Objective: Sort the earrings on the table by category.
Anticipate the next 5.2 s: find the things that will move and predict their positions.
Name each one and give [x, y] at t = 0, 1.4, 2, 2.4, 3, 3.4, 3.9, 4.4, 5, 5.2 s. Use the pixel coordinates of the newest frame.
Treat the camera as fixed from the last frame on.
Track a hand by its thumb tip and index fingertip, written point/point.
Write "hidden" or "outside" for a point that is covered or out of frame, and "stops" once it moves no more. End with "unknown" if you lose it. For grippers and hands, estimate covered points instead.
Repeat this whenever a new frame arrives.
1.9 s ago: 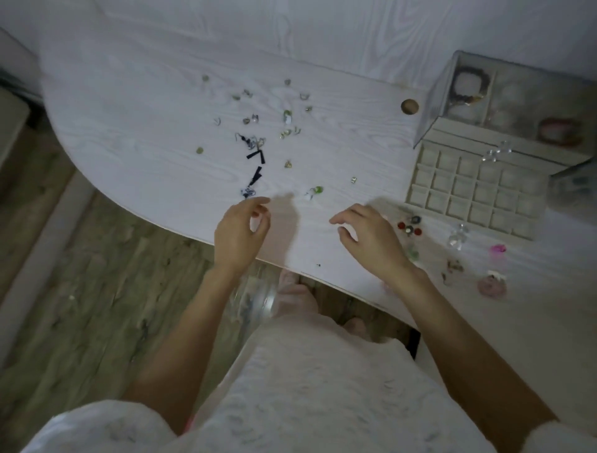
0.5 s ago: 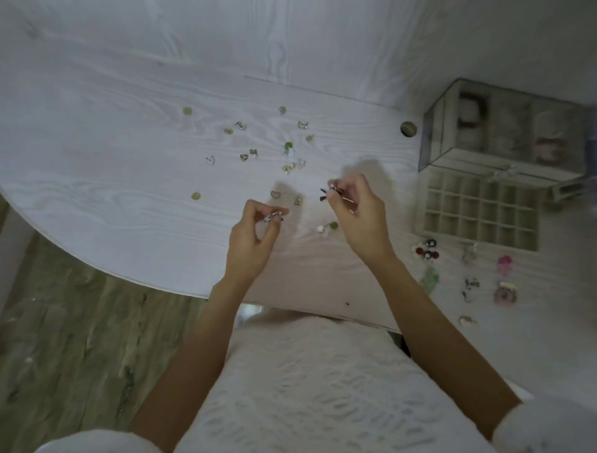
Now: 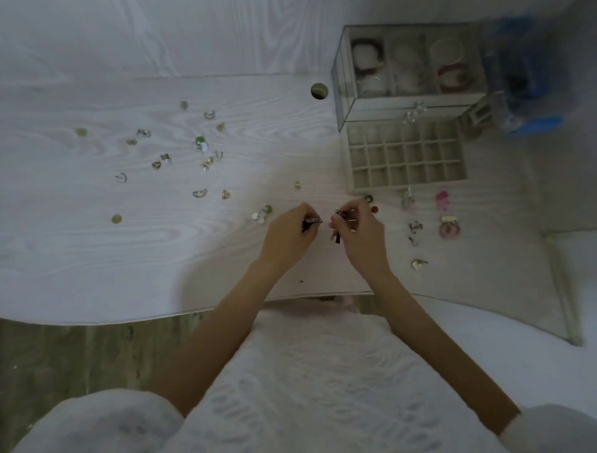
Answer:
black ribbon earring: [310, 223] [332, 235] hidden hidden hidden hidden hidden hidden hidden hidden
black ribbon earring: [341, 224] [340, 234] [330, 231] [335, 234] stops
green and white earring: [262, 214] [262, 214] [262, 214] [262, 206] [257, 201] [280, 208] [451, 267] [487, 257] [462, 256] [463, 255]
green and white earring: [201, 144] [201, 144] [201, 144] [201, 144] [196, 142] [214, 159] [398, 262] [460, 254] stops
left hand: [316, 222]/[313, 219] [326, 244]/[332, 220] [274, 236]/[290, 223] [167, 205]/[163, 192] [196, 147]/[193, 141] [215, 162]/[212, 155] [400, 266]/[397, 260] [456, 256]/[457, 242] [449, 260]/[446, 236] [449, 261]/[448, 240]
right hand: [336, 215]/[341, 213] [340, 240]/[343, 221] [326, 227]/[321, 214] [253, 214]/[255, 198] [256, 204]/[254, 196] [276, 207]/[271, 201] [448, 268]/[446, 260] [493, 261]/[487, 248] [464, 266]/[460, 245] [467, 268]/[462, 244]

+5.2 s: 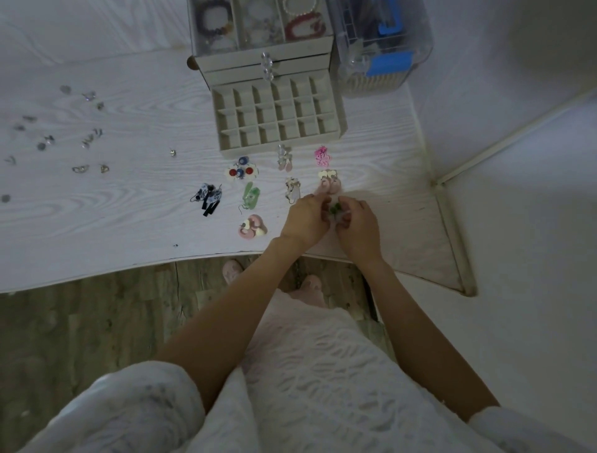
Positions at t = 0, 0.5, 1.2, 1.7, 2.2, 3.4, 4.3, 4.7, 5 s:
gold rectangular hoop earring: [80, 169] [80, 169] [80, 169] [80, 170] [72, 169] [188, 149] [194, 152] stops
gold rectangular hoop earring: [89, 96] [89, 96] [89, 96] [89, 96] [87, 98] [197, 147] stops
left hand: [324, 216]/[327, 196] [231, 195]/[238, 186] [51, 172]/[45, 158] [80, 173]/[83, 166] [73, 170]/[73, 167] [183, 151]/[189, 143] [106, 168]/[107, 158] [65, 167]/[64, 161] [4, 161]/[0, 153]
right hand: [342, 221]/[340, 199] [264, 197]/[252, 186] [153, 152]/[152, 136] [121, 146]/[118, 137] [85, 99]/[90, 102] [198, 152]/[203, 140] [104, 124]/[95, 114] [101, 134]/[102, 131] [103, 137]/[101, 131]

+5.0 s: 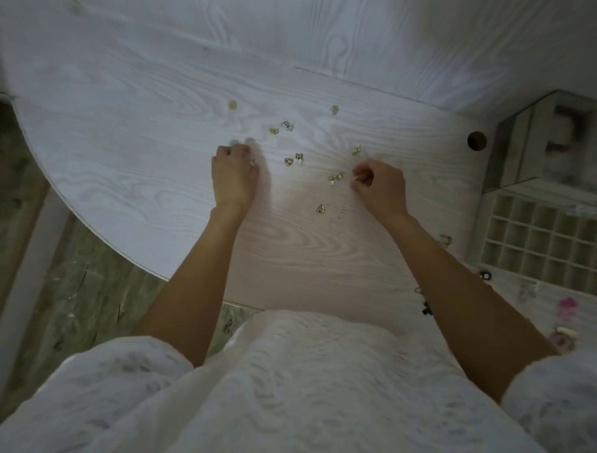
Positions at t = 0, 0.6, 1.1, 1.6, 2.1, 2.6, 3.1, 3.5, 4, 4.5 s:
silver open heart earring: [252, 162] [290, 202] [413, 253] [429, 258] [429, 260] [430, 261] [430, 263] [430, 263] [430, 263] hidden
silver open heart earring: [355, 177] [428, 248] [450, 264] [434, 260] [432, 258] stops
gold bow pearl earring: [299, 158] [299, 158] [299, 158] [299, 158] [299, 158] [299, 158] [300, 174] [358, 202] [366, 215] [426, 217]
gold bow pearl earring: [333, 179] [333, 179] [333, 179] [333, 179] [333, 179] [333, 179] [333, 179] [333, 179] [333, 176] [345, 190]
round gold stud earring: [287, 125] [287, 125] [287, 125] [287, 125] [287, 125] [287, 125] [293, 139] [293, 142] stops
left hand: [251, 163]/[246, 150] [295, 205]/[293, 204] [414, 251]/[414, 248] [428, 254]/[425, 247] [367, 234]/[374, 233] [273, 146]/[270, 129] [283, 142]/[289, 137] [308, 168]/[313, 157] [336, 179]/[332, 170] [348, 189]/[347, 186]
right hand: [354, 182]/[354, 173] [426, 247]/[430, 244] [455, 268]/[451, 257] [438, 262]/[440, 257] [427, 246]/[421, 235] [319, 170]/[317, 155] [308, 179]/[301, 177] [363, 203]/[361, 203] [365, 213]/[364, 211] [428, 215]/[424, 217]

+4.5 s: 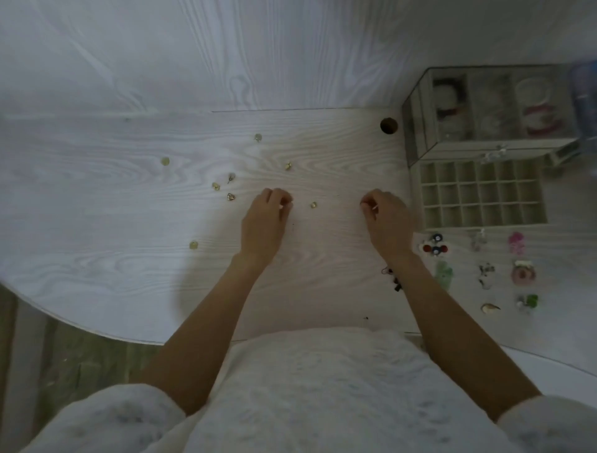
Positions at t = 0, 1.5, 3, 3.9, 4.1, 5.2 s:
gold bow pearl earring: [367, 204] [383, 193] stops
gold bow pearl earring: [286, 203] [376, 195] stops
small gold stud earring: hidden hidden [282, 201] [341, 261] [348, 261] [367, 254]
small gold stud earring: [313, 205] [313, 205] [335, 214] [376, 259] [373, 260] [371, 259]
left hand: [288, 201]/[287, 199] [288, 189]/[289, 178] [283, 202]/[284, 200] [331, 263]/[337, 251] [348, 261]/[348, 255] [196, 255]/[179, 243]
right hand: [367, 201]/[365, 204] [338, 206]/[333, 194] [334, 214]/[336, 215] [380, 263]/[376, 252] [373, 265]/[373, 255] [265, 155]/[253, 135]

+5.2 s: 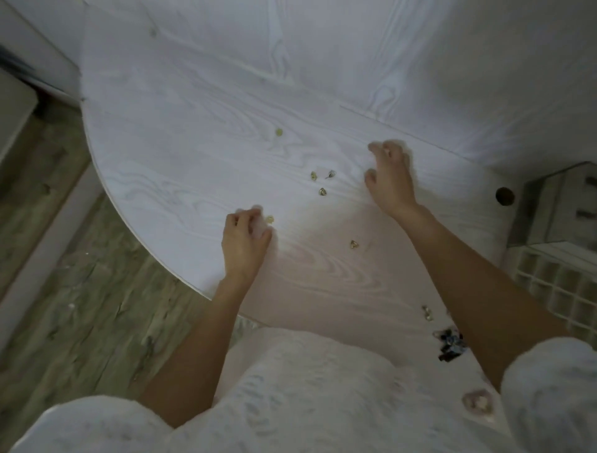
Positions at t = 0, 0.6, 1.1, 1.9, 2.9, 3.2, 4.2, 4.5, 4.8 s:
gold disc earring: [269, 219] [279, 210] [279, 210] [374, 293] [408, 344] stops
gold disc earring: [278, 132] [278, 132] [277, 156] [405, 325] [414, 346] stops
round gold stud earring: [377, 168] [377, 168] [377, 168] [377, 168] [377, 168] [377, 168] [358, 188] [373, 207] [398, 271]
round gold stud earring: [331, 174] [331, 174] [331, 174] [331, 174] [331, 174] [331, 174] [333, 171] [332, 172] [366, 209]
left hand: [269, 230]/[259, 212] [279, 212]/[276, 210] [280, 212]/[279, 209] [374, 295]/[373, 294] [401, 340]/[414, 334] [352, 286]/[364, 281] [330, 172]/[330, 170] [331, 166]/[331, 167] [363, 202]/[363, 205]
right hand: [374, 170]/[372, 146] [340, 166]/[335, 160] [284, 151]/[280, 157] [404, 327]/[405, 327] [418, 354]/[425, 339] [423, 317]/[424, 299] [363, 187]/[360, 187] [372, 208]/[371, 200] [397, 271]/[396, 268]

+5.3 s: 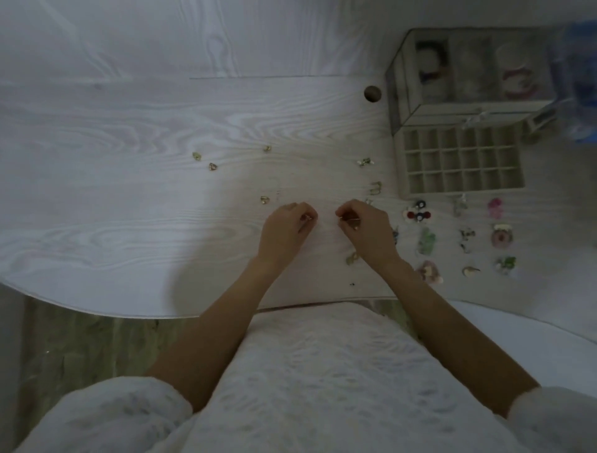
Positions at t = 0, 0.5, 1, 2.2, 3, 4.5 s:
round gold stud earring: [341, 219] [331, 205] [350, 185] stops
round gold stud earring: [311, 218] [314, 217] [326, 204] hidden [343, 183] [343, 183]
gold heart stud earring: [264, 200] [264, 200] [264, 200] [264, 200] [295, 176] [356, 201]
gold heart stud earring: [213, 166] [213, 166] [213, 166] [213, 166] [213, 166] [331, 202]
gold knot stud earring: [268, 148] [268, 148] [268, 148] [268, 148] [264, 148] [259, 160]
left hand: [313, 219]/[313, 217] [313, 221]/[312, 214] [324, 208]/[325, 202] [240, 201]/[241, 187] [265, 147]/[267, 143] [328, 207]/[330, 199]
right hand: [342, 220]/[339, 216] [348, 209]/[341, 201] [351, 183]/[350, 183] [302, 202]/[297, 191] [291, 178]/[289, 173] [359, 200]/[359, 197]

